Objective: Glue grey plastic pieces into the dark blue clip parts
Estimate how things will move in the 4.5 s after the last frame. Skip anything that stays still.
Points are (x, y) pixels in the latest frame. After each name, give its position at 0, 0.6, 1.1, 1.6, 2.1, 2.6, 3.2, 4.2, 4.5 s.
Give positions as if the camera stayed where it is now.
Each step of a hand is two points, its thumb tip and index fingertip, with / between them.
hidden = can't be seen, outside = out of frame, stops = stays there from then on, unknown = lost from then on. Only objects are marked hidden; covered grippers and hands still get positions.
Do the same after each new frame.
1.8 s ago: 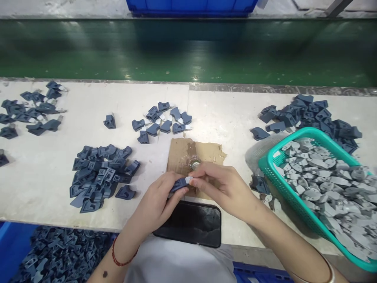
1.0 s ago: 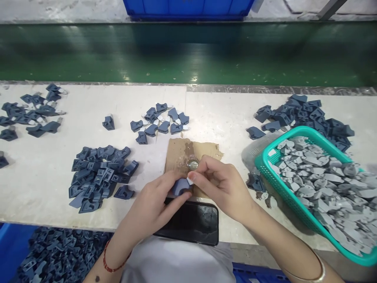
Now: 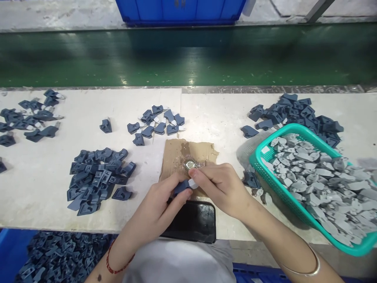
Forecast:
dark blue clip part: (182, 186) (151, 163) (116, 132) stops
grey plastic piece: (193, 183) (159, 157) hidden hidden hidden hidden hidden hidden hidden
dark blue clip part: hidden hidden (108, 156) (114, 155) (152, 167) (171, 174) (172, 176) (175, 182) (175, 181)
grey plastic piece: hidden hidden hidden hidden (254, 152) (192, 161) (191, 163) (180, 175) (180, 176)
left hand: (190, 189)/(193, 191) (157, 165)/(162, 161) (124, 152)/(121, 144) (124, 154)/(122, 154) (158, 175)/(159, 161) (176, 178)/(177, 172) (177, 180)/(179, 172) (182, 183)/(185, 178) (180, 183)/(185, 180)
right hand: (190, 170)/(204, 197) (232, 144)/(235, 166) (262, 159)/(259, 161) (268, 161)/(260, 159) (253, 149)/(246, 148) (192, 159)/(193, 161) (194, 160)/(198, 168) (178, 170)/(186, 181) (177, 170)/(186, 182)

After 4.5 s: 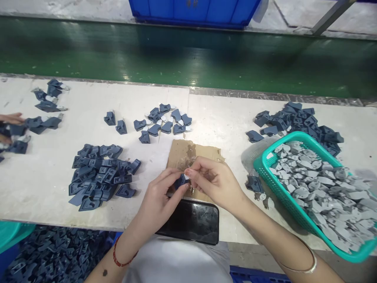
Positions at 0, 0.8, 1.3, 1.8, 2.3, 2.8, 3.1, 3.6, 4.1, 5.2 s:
dark blue clip part: (181, 181) (180, 183) (182, 180) (111, 127) (110, 134) stops
grey plastic piece: (187, 176) (190, 180) (197, 177) hidden hidden hidden hidden hidden hidden hidden
dark blue clip part: hidden hidden hidden hidden hidden hidden hidden (128, 147) (172, 181) (177, 181)
grey plastic piece: hidden hidden hidden hidden (280, 151) (195, 162) (194, 165) (197, 162) (194, 168) (185, 176)
left hand: (186, 183)/(191, 180) (191, 182)/(191, 193) (191, 184)/(193, 183) (116, 132)/(115, 120) (100, 153)/(102, 147) (116, 168)/(115, 159) (132, 158)/(129, 148) (130, 149)/(132, 141) (178, 182)/(177, 172) (176, 178)/(186, 185)
right hand: (184, 170)/(192, 182) (189, 172)/(195, 187) (225, 172)/(225, 189) (270, 168)/(263, 167) (277, 161)/(281, 156) (195, 163)/(190, 158) (194, 165)/(188, 162) (199, 161)/(191, 158) (196, 167)/(192, 169) (187, 177)/(187, 177)

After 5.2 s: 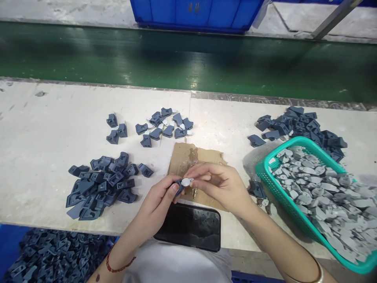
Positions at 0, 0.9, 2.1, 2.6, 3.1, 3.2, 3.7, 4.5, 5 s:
grey plastic piece: (187, 182) (191, 186) (192, 175) hidden hidden hidden hidden hidden hidden
dark blue clip part: (145, 170) (145, 170) (145, 170) (145, 170) (145, 174) (144, 176) (162, 186) (179, 188) (178, 190)
grey plastic piece: hidden hidden hidden hidden hidden hidden (208, 166) (201, 169) (200, 182)
left hand: (178, 183)/(187, 190) (188, 193)/(186, 202) (184, 181)/(184, 184) (141, 145)/(138, 131) (147, 179)/(149, 170) (147, 179)/(147, 174) (165, 190)/(161, 184) (183, 192)/(176, 183) (181, 194)/(176, 189)
right hand: (189, 182)/(189, 182) (191, 186)/(190, 184) (206, 176)/(204, 182) (269, 161)/(271, 161) unknown

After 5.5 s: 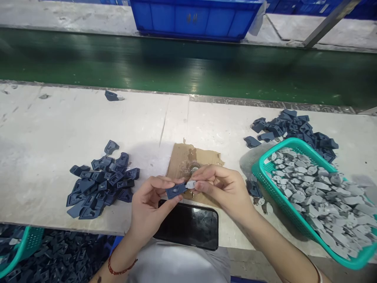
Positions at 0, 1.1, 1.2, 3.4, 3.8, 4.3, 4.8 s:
dark blue clip part: (176, 190) (182, 186) (183, 184) (147, 122) stops
grey plastic piece: (190, 185) (194, 185) (194, 182) (155, 126) stops
dark blue clip part: hidden hidden hidden hidden (133, 175) (171, 180) (177, 180)
grey plastic piece: hidden hidden hidden (249, 157) (205, 165) (203, 166) (194, 169)
left hand: (181, 195)/(175, 189) (187, 189)/(179, 182) (189, 186)/(182, 180) (132, 204)/(141, 182) (135, 176)/(137, 172) (173, 186)/(174, 175) (179, 185)/(183, 175)
right hand: (192, 184)/(198, 186) (194, 183)/(203, 199) (196, 180)/(205, 197) (242, 160)/(238, 153) (207, 164)/(204, 160) (205, 165)/(202, 167) (197, 170)/(195, 172)

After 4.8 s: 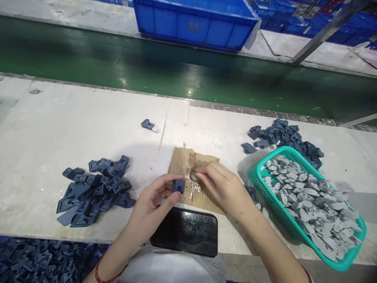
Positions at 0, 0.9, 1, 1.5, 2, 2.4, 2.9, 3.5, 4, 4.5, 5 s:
dark blue clip part: (178, 186) (180, 187) (182, 192) (177, 193) (177, 192) (181, 198) (187, 203) (194, 206) (149, 131) stops
grey plastic piece: (195, 174) (205, 176) (206, 183) (195, 191) (189, 192) (192, 194) (193, 197) (204, 200) hidden hidden hidden
dark blue clip part: hidden hidden hidden hidden hidden hidden hidden hidden hidden (123, 159) (165, 184)
left hand: (181, 190)/(185, 180) (181, 192)/(181, 179) (182, 197)/(182, 186) (181, 199)/(176, 188) (182, 197)/(178, 186) (182, 205)/(189, 195) (191, 205)/(199, 197) (198, 208)/(203, 201) (143, 150)/(139, 134) (129, 160)/(128, 158) (173, 188)/(170, 179)
right hand: (198, 175)/(195, 177) (205, 177)/(202, 173) (206, 183)/(202, 180) (196, 192)/(194, 189) (192, 195)/(187, 196) (191, 191)/(189, 196) (194, 196)/(196, 206) (222, 193)/(210, 197) (271, 179)/(262, 176) (265, 177)/(266, 177) (248, 176)/(242, 173)

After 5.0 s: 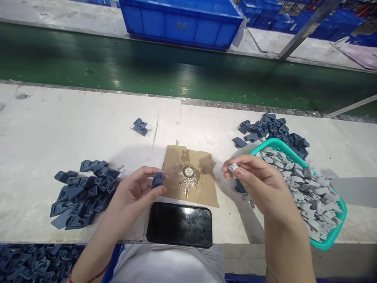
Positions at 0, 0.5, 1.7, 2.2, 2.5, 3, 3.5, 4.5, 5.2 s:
dark blue clip part: (157, 181) (170, 180) (173, 184) (174, 186) (176, 185) (172, 191) (173, 198) (117, 140) (117, 145)
grey plastic piece: (233, 168) (199, 164) (193, 178) (181, 183) (183, 183) (184, 186) (182, 194) (128, 139) (127, 141)
left hand: (165, 184)/(163, 176) (175, 182)/(179, 174) (175, 186)/(179, 179) (174, 187)/(178, 182) (175, 188)/(180, 181) (178, 188)/(177, 187) (180, 200)/(182, 206) (125, 143)/(122, 134) (114, 170)/(112, 166)
right hand: (235, 168)/(230, 165) (199, 162)/(196, 158) (191, 170)/(197, 182) (182, 177)/(189, 191) (183, 178)/(191, 191) (182, 181)/(190, 195) (181, 187)/(187, 200) (260, 170)/(254, 168) (259, 163)/(251, 159)

